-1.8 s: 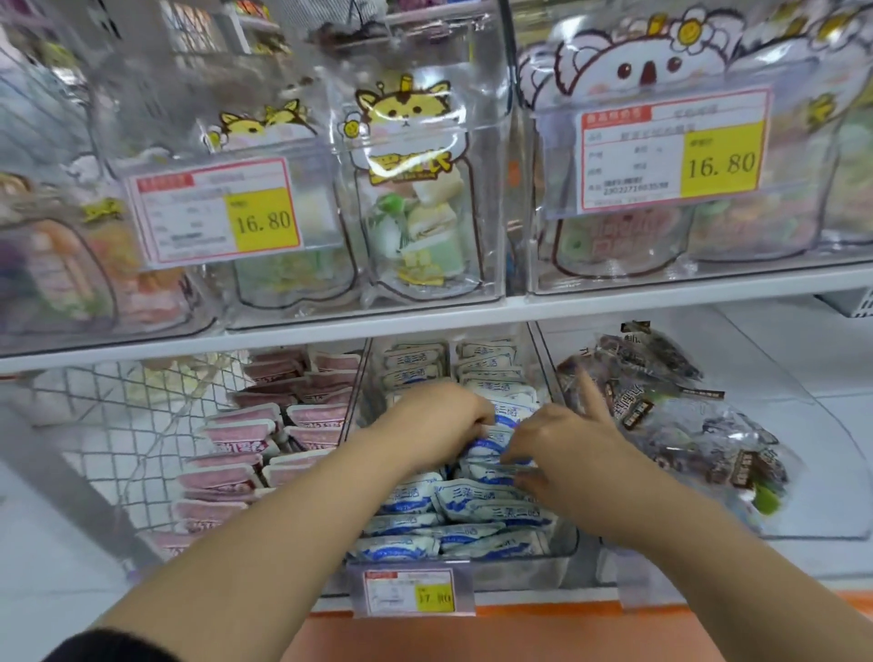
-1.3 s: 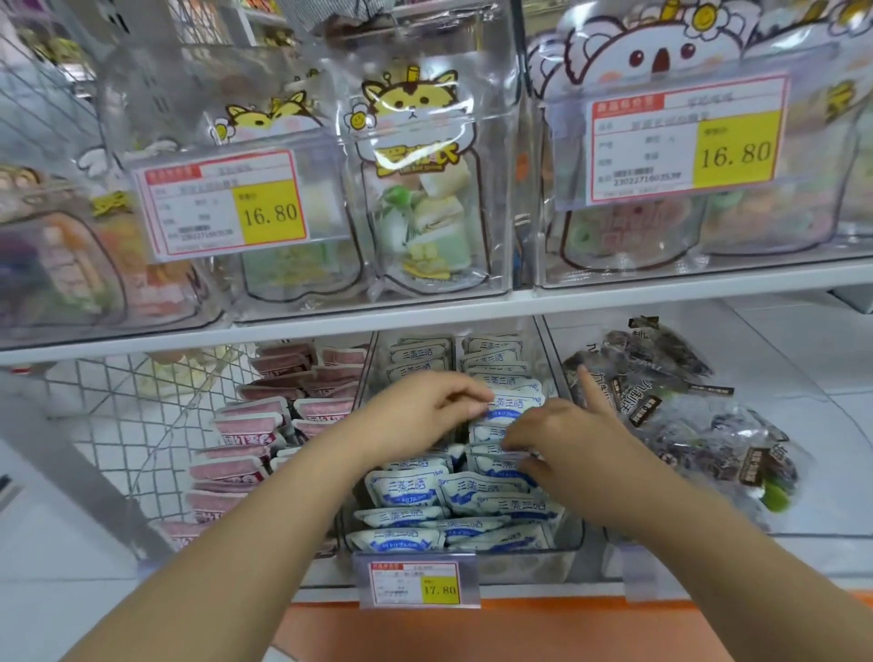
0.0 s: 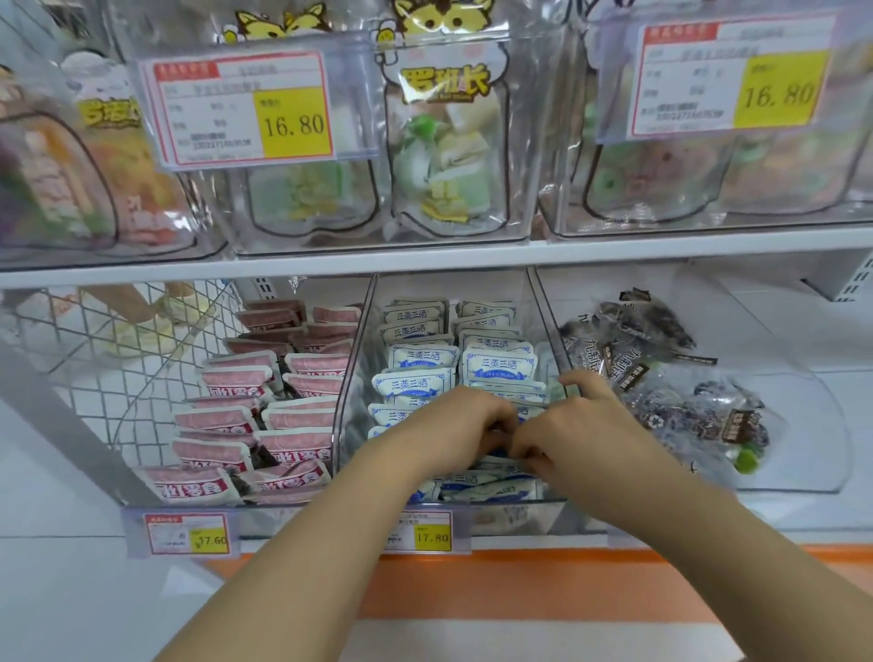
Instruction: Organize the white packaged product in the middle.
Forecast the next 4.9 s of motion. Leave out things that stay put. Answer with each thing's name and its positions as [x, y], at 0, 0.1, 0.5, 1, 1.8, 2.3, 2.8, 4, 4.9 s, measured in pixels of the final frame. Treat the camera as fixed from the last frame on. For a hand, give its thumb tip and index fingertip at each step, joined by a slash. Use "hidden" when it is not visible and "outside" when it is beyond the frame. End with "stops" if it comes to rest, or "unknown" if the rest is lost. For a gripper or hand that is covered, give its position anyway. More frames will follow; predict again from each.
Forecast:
white and blue snack packets: hidden hidden hidden [499, 463] [412, 400] [361, 399] [406, 435] [397, 455] hidden
white and blue snack packet: hidden hidden hidden hidden hidden hidden hidden [411, 427] [395, 411]
left hand: [503, 432]/[512, 445] [508, 433]/[517, 446] [455, 473]/[461, 468] [455, 434]/[492, 417] [375, 361]/[389, 366] [321, 377]/[341, 372] [405, 414]/[403, 425] [375, 420]/[402, 411] [385, 443]/[385, 450]
right hand: [519, 427]/[506, 434] [518, 427]/[502, 432] [494, 471]/[487, 463] [590, 485]/[562, 484] [534, 473]/[531, 475] [429, 423]/[428, 417] [408, 439]/[412, 427] [384, 403]/[409, 420] [399, 399]/[406, 397]

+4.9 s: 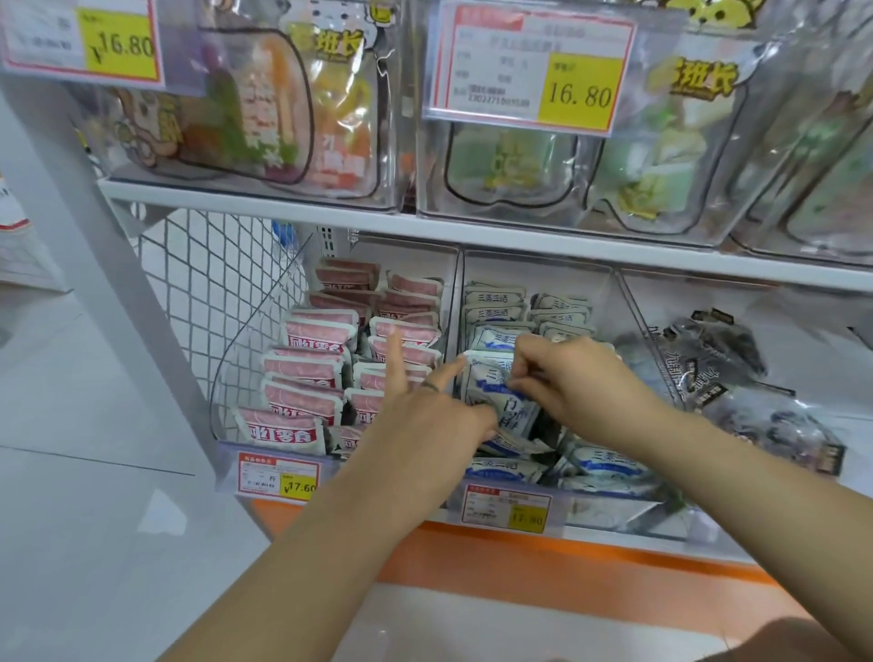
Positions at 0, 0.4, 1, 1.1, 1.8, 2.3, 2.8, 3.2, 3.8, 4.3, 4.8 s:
white and blue snack packet: [499, 392] [489, 384] [499, 416] [499, 412] [507, 426] hidden hidden hidden hidden hidden hidden
left hand: [486, 421]/[479, 427] [480, 410]/[474, 427] [474, 433]/[477, 426] [478, 428]/[472, 430] [510, 431]/[498, 374] [516, 433]/[495, 392] [522, 416]/[498, 373] [527, 419]/[498, 382] [523, 422]/[496, 386] stops
right hand: [503, 380]/[514, 380] [501, 402]/[508, 398] [495, 417]/[501, 415] [495, 419]/[495, 416] [505, 374]/[514, 385] [470, 371]/[468, 381] [497, 347]/[500, 356] [484, 347]/[465, 346] [483, 341]/[481, 342] [519, 326]/[511, 323] [492, 370]/[502, 386]

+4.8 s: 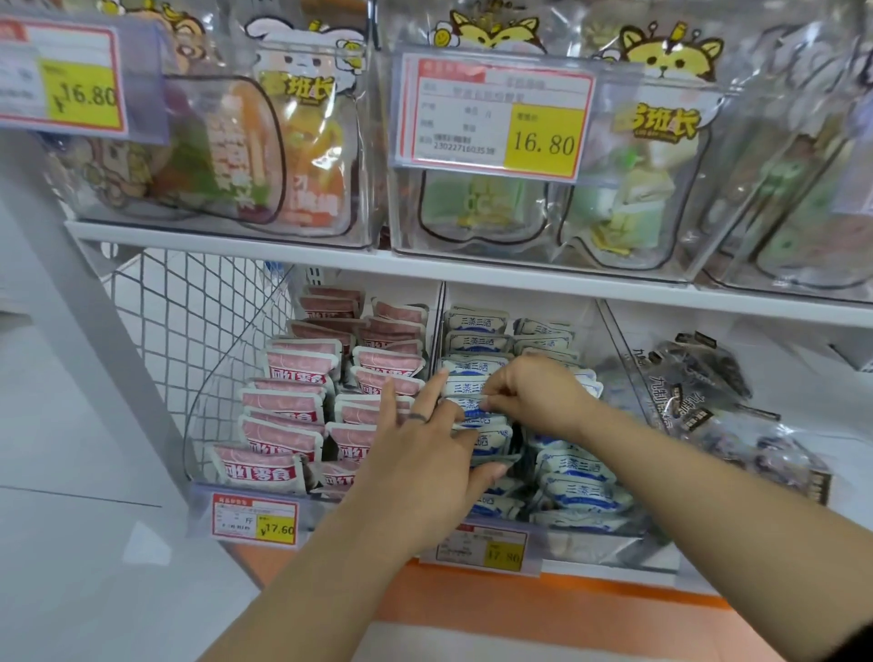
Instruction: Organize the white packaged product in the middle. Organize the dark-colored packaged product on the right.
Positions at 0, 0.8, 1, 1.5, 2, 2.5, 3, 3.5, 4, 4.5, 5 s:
clear dried plum packet with green fruit print: [780, 461] [780, 461] [780, 461] [778, 443] [799, 449] [791, 472] [740, 454] [672, 404] [648, 405] [749, 427] [633, 367]
clear dried plum packet with green fruit print: hidden hidden hidden hidden hidden hidden hidden [756, 483] [841, 497] outside hidden
left hand: [506, 455]/[477, 419] [641, 510]/[630, 442] [655, 521]/[633, 448] [762, 475]/[765, 418] [859, 451]/[806, 407] [857, 498]/outside [781, 484]/[706, 415] [710, 435]/[678, 396] [670, 435]/[642, 385] [790, 435]/[801, 445] [705, 358]/[605, 317]
right hand: [477, 399]/[488, 415] [768, 528]/[734, 501] [772, 576]/[743, 516] outside/[870, 449] outside/[869, 452] outside/[867, 463] [866, 463]/[844, 427] [779, 505]/[820, 468] outside outside [826, 421]/[813, 405]

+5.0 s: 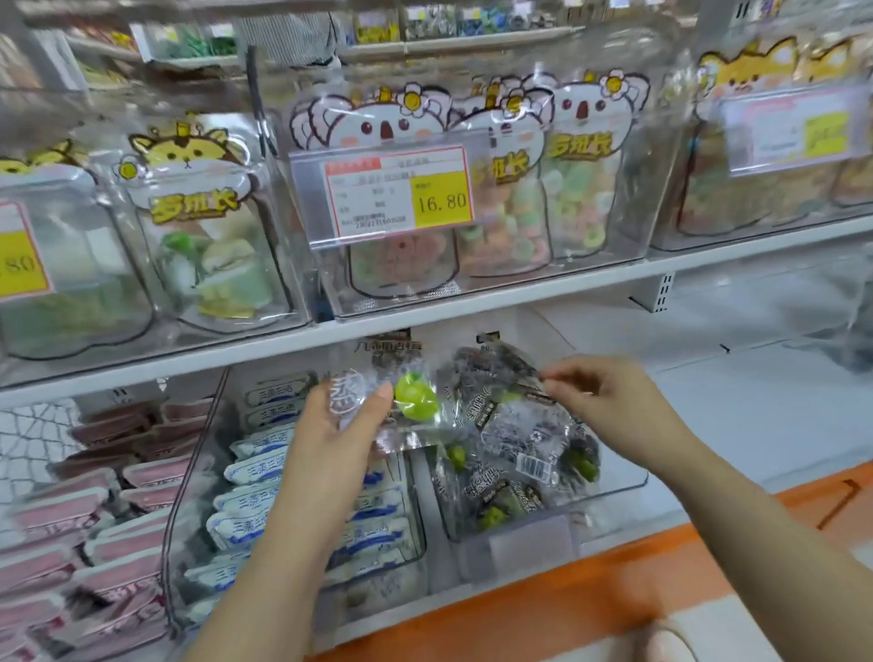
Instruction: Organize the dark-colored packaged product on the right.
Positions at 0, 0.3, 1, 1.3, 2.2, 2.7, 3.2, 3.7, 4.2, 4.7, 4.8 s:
clear dried plum packet with green fruit print: [389, 392] [395, 386] [361, 398] [364, 396] [378, 393] [387, 396] [377, 396] [359, 387] [370, 392] [358, 391] [355, 392]
clear packet of dark dried plums: [529, 434] [511, 419] [478, 350] [445, 346] hidden hidden hidden hidden hidden hidden hidden
clear packet of dark dried plums: hidden hidden hidden hidden [545, 349] [500, 348] [507, 345] stops
left hand: [388, 375]/[336, 358] [397, 364]/[348, 355] [358, 385]/[309, 382] [361, 385]/[312, 386] [367, 379]/[321, 379] [378, 387]/[337, 380] [369, 384]/[324, 381] [344, 376]/[293, 385] [359, 378]/[310, 381] [347, 377]/[299, 383] [341, 378]/[298, 382]
right hand: [542, 384]/[533, 373] [503, 445]/[515, 372] [483, 356]/[484, 326] [447, 335]/[462, 326] [557, 361]/[553, 336] [509, 351]/[496, 315] [484, 488]/[470, 430] [461, 394]/[467, 348] [495, 508]/[494, 484] [501, 509]/[508, 490] [506, 513]/[498, 482]

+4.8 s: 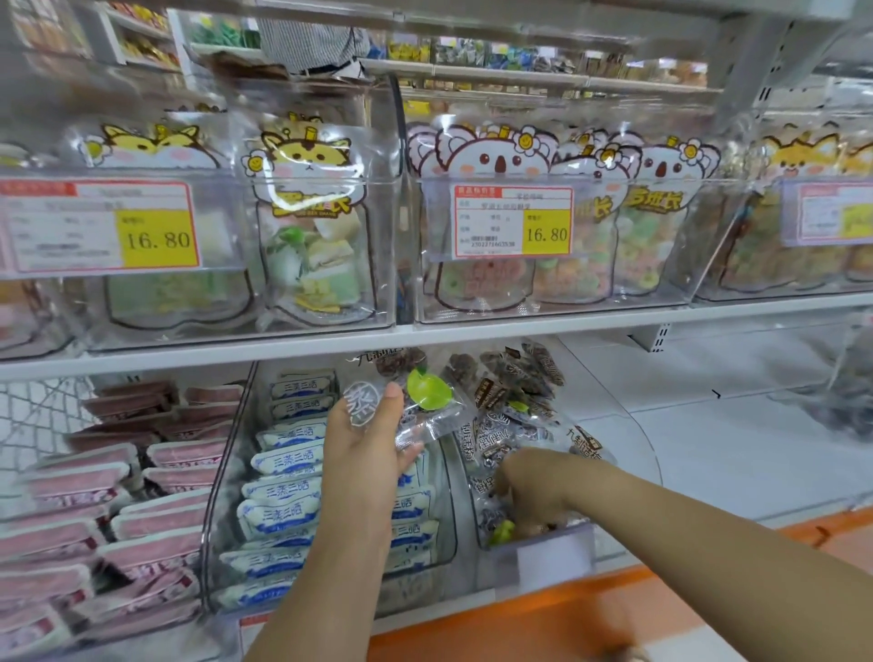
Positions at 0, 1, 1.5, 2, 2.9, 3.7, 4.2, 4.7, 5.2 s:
clear dried plum packet with green fruit print: [404, 396] [392, 390] [397, 395] [404, 393] [423, 406] [480, 434] [544, 436] [557, 413] [557, 456]
clear dried plum packet with green fruit print: [510, 523] [464, 362] [457, 367] stops
clear dried plum packet with green fruit print: hidden [535, 511] [535, 511] [535, 518] [585, 480] [612, 447] [621, 435] hidden hidden
left hand: [398, 381]/[342, 380] [385, 376]/[326, 384] [387, 377]/[328, 381] [401, 378]/[341, 385] [430, 384]/[399, 380] [501, 432]/[427, 398] [566, 429]/[549, 427] [588, 448]/[535, 398] [568, 487]/[532, 421]
right hand: [522, 528]/[511, 498] [463, 345]/[474, 348] [517, 475]/[516, 487] [522, 504]/[488, 526] [590, 440]/[587, 443] [653, 455]/[654, 419] [624, 467]/[641, 435] [614, 456]/[613, 424] [579, 483]/[575, 410]

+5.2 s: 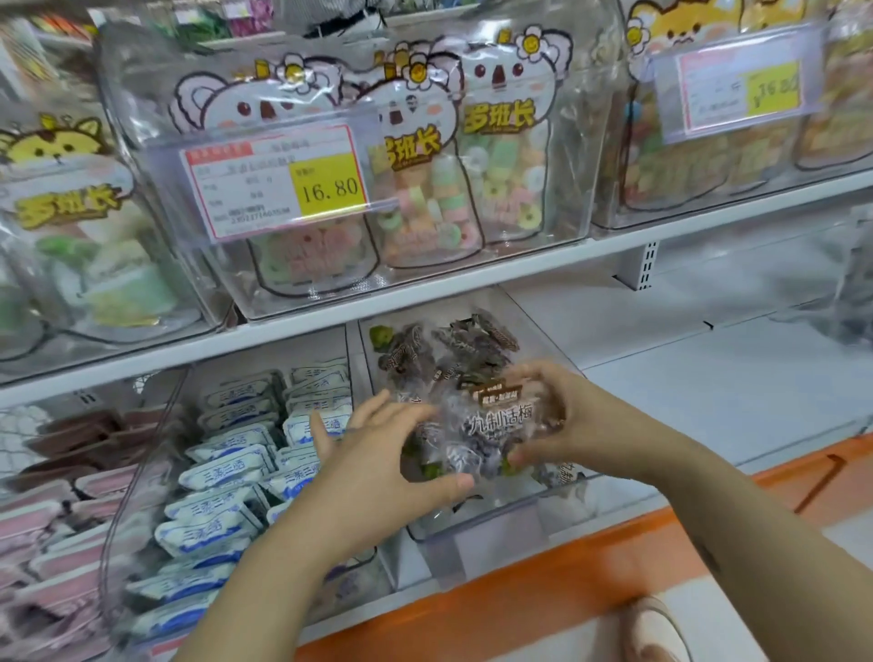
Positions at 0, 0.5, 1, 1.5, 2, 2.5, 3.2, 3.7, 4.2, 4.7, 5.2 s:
clear dried plum packet with green fruit print: [488, 430] [475, 472] [479, 480] [489, 493] [487, 494] [477, 496] stops
clear dried plum packet with green fruit print: hidden hidden [421, 422] [448, 429] [423, 401] [433, 422] [448, 476] hidden hidden hidden hidden
clear dried plum packet with green fruit print: hidden hidden hidden [560, 404] [560, 404] [560, 404] [560, 404] [600, 428] [625, 436] [622, 437] [663, 344]
left hand: [479, 468]/[451, 398] [458, 495]/[443, 425] [426, 472]/[448, 442] [431, 413]/[447, 423] [413, 377]/[428, 373] [417, 382]/[417, 379] [435, 441]/[482, 430] [557, 462]/[577, 411] [569, 436]/[579, 428] [566, 437]/[573, 418] [517, 355]/[530, 348]
right hand: [502, 459]/[494, 379] [490, 503]/[471, 424] [494, 495]/[473, 450] [475, 456]/[468, 462] [472, 455]/[455, 458] [473, 469]/[452, 463] [545, 379]/[529, 382] [590, 376]/[584, 379] [585, 392]/[577, 376] [595, 382]/[583, 382] [612, 352]/[615, 345]

